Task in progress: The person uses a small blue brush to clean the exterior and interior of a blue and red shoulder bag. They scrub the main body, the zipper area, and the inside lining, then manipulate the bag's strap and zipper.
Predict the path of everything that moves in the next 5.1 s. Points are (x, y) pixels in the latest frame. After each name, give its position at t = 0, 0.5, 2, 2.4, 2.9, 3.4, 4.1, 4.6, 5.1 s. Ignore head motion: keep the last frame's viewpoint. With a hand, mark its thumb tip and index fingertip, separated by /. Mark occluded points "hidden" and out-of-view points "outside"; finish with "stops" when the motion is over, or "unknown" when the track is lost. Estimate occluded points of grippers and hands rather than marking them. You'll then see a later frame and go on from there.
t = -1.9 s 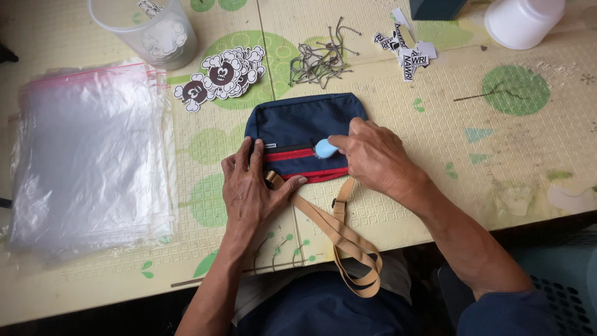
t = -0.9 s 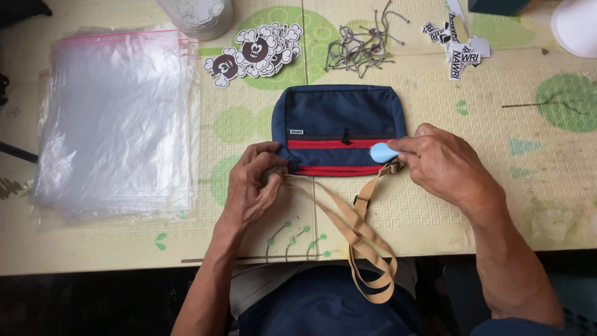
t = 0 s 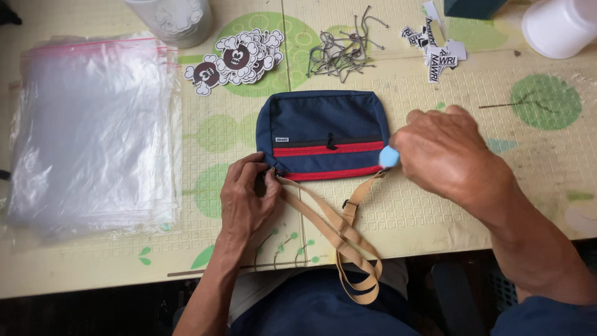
small light blue brush: (393, 156) (288, 175) (279, 192) (266, 178) (271, 192) (273, 168) (317, 181) (421, 175) (424, 170)
left hand: (270, 174)/(266, 169) (265, 175)/(265, 164) (249, 169)/(251, 162) (241, 173)/(250, 161) (242, 176)/(247, 156) (236, 173)/(244, 152) (254, 180)/(258, 168) (259, 178)/(259, 162) (389, 174)/(407, 143)
right hand: (423, 150)/(417, 171) (293, 176)/(286, 176) (286, 196)/(274, 186) (274, 186)/(259, 171) (279, 195)/(263, 188) (284, 178)/(275, 161) (327, 188)/(314, 177) (427, 188)/(423, 168) (427, 182)/(424, 168)

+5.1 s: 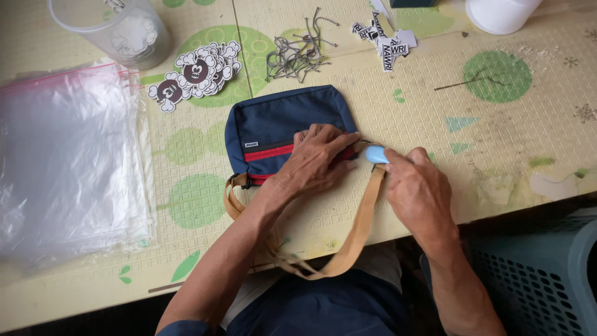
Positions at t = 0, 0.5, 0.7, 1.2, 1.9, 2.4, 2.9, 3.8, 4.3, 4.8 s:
small light blue brush: (384, 157) (370, 154) (396, 146) (390, 167) (323, 176) (271, 184) (307, 177) (263, 196) (285, 169) (294, 176)
left hand: (349, 164)/(361, 132) (348, 161)/(356, 148) (351, 158)/(353, 152) (310, 172)/(318, 156) (280, 147)/(281, 151) (282, 143)/(279, 149) (285, 152)/(281, 155) (280, 148)/(279, 154) (271, 142)/(272, 149) (277, 145)/(278, 152)
right hand: (389, 168)/(385, 154) (375, 165)/(365, 149) (404, 159)/(399, 144) (393, 180)/(389, 156) (332, 188)/(323, 167) (286, 197)/(275, 185) (317, 196)/(309, 176) (268, 208)/(254, 185) (290, 176)/(283, 159) (303, 184)/(288, 166)

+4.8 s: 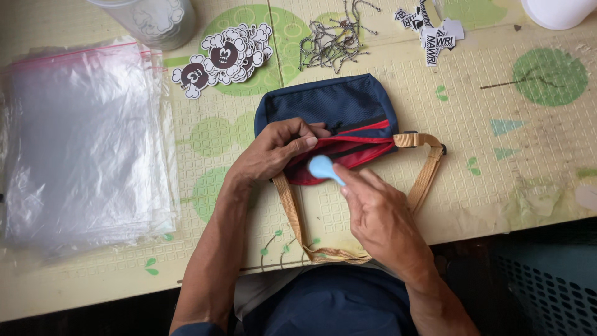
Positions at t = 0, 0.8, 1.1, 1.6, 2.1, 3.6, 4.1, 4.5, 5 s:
small light blue brush: (335, 175) (367, 180) (368, 155) (378, 182) (303, 281) (271, 109) (306, 63) (303, 74) (269, 102)
left hand: (316, 140)/(315, 148) (319, 139)/(323, 144) (326, 141)/(323, 150) (321, 139)/(325, 144) (321, 145)/(317, 152) (315, 195)/(304, 174) (284, 134)/(264, 114) (262, 110)/(261, 106) (284, 131)/(275, 112)
right hand: (345, 186)/(327, 164) (377, 207)/(370, 169) (373, 170)/(367, 147) (380, 205)/(383, 194) (313, 288)/(317, 285) (276, 112)/(275, 114) (306, 72)/(298, 44) (305, 79)/(292, 60) (274, 96)/(262, 94)

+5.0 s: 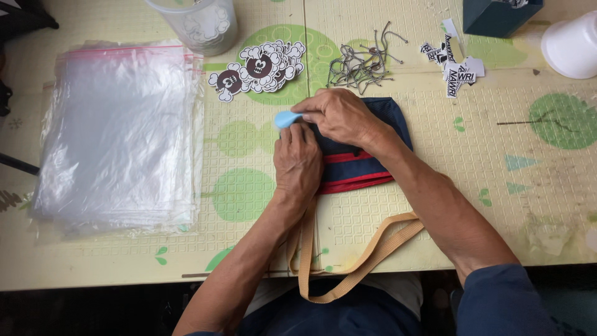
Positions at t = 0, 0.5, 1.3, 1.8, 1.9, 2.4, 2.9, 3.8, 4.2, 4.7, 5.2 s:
small light blue brush: (298, 116) (338, 88) (422, 88) (443, 156) (447, 134) (442, 161) (458, 142) (451, 134) (422, 154) (459, 145) (506, 150)
left hand: (307, 144)/(301, 126) (306, 134)/(296, 117) (320, 139)/(315, 106) (387, 134)/(382, 105) (386, 135)/(386, 105) (386, 136)/(387, 105) (391, 138)/(387, 107) (411, 176)/(388, 105) (405, 179)/(375, 117) (296, 125)/(290, 109) (291, 117)/(289, 104)
right hand: (303, 111)/(292, 108) (347, 87)/(341, 90) (430, 98)/(417, 88) (453, 160)/(435, 152) (461, 141)/(444, 136) (456, 172)/(436, 157) (473, 157)/(459, 148) (468, 147)/(452, 131) (435, 166)/(418, 151) (460, 154)/(465, 147) (509, 164)/(508, 158)

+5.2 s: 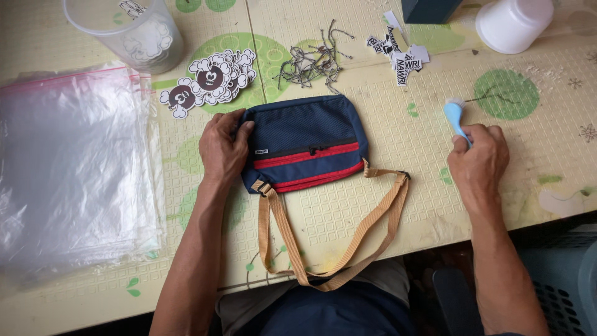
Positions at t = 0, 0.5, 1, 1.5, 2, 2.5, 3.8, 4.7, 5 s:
small light blue brush: (459, 129) (454, 128) (449, 137) stops
left hand: (249, 124)/(245, 111) (249, 124)/(245, 112) (250, 125)/(242, 111) (256, 129)/(237, 112) (284, 199)/(254, 183) (260, 192)/(253, 193) (257, 198)/(251, 196) (243, 199)/(235, 190) (245, 195)/(233, 191)
right hand: (464, 141)/(462, 136) (458, 137)/(457, 131) (438, 139)/(455, 126) (355, 212)/(348, 206) (325, 215)/(327, 208) (293, 224)/(290, 213) (274, 223)/(277, 210) (267, 238)/(272, 245) (271, 256)/(289, 271)

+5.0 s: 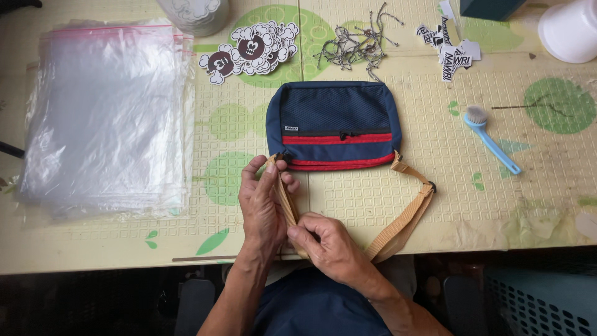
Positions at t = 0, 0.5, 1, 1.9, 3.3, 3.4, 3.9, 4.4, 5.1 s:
left hand: (273, 165)/(261, 160) (270, 156)/(257, 152) (262, 154)/(256, 150) (332, 201)/(318, 211) (326, 161)/(326, 163) (328, 163)/(328, 160) (329, 153)/(329, 152) (336, 174)/(339, 165) (339, 153)/(339, 150)
right hand: (290, 228)/(306, 246) (317, 234)/(317, 233) (335, 220)/(336, 231) (345, 200)/(343, 208) (371, 184)/(358, 186) (367, 176)/(356, 179) (350, 145)/(355, 150) (350, 145)/(353, 145) (344, 153)/(345, 159)

